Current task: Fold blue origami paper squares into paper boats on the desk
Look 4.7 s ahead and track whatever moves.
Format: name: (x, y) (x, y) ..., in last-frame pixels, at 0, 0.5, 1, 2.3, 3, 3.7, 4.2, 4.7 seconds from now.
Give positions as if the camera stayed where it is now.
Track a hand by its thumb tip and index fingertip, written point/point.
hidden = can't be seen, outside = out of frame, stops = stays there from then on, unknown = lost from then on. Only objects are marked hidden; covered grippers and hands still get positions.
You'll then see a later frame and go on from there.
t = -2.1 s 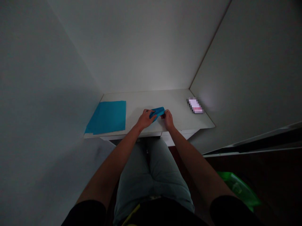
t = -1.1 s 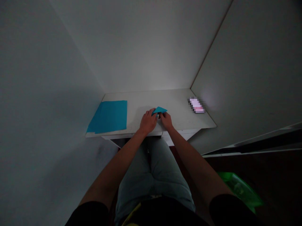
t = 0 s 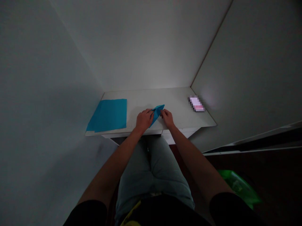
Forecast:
left hand: (153, 114)/(155, 112) (155, 116)/(156, 113) (147, 112)/(147, 110) (147, 114)/(146, 114) (149, 117)/(150, 113) (148, 119)/(153, 110) (152, 114)/(149, 110) (153, 112)/(152, 108)
right hand: (160, 110)/(161, 115) (162, 110)/(161, 116) (162, 112)/(164, 118) (157, 116)/(157, 116) (157, 116)/(157, 113) (159, 114)/(158, 114) (159, 115)/(156, 114) (158, 115)/(154, 113)

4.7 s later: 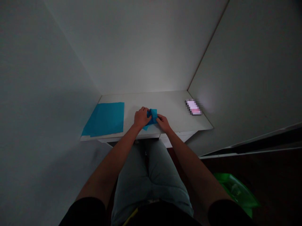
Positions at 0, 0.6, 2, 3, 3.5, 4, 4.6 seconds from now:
blue origami paper sheet: (151, 117) (150, 119) (148, 122) (156, 119) (155, 118) (119, 113) (112, 119)
left hand: (150, 115)/(149, 111) (144, 108)/(144, 108) (147, 119)/(143, 114) (149, 134)/(148, 122) (144, 127)/(149, 124) (105, 117)/(111, 114) (99, 135)/(103, 129)
right hand: (156, 119)/(152, 117) (157, 117)/(156, 115) (165, 117)/(164, 115) (157, 130)/(161, 118) (171, 116)/(166, 114) (172, 116)/(168, 119) (166, 120)/(167, 122)

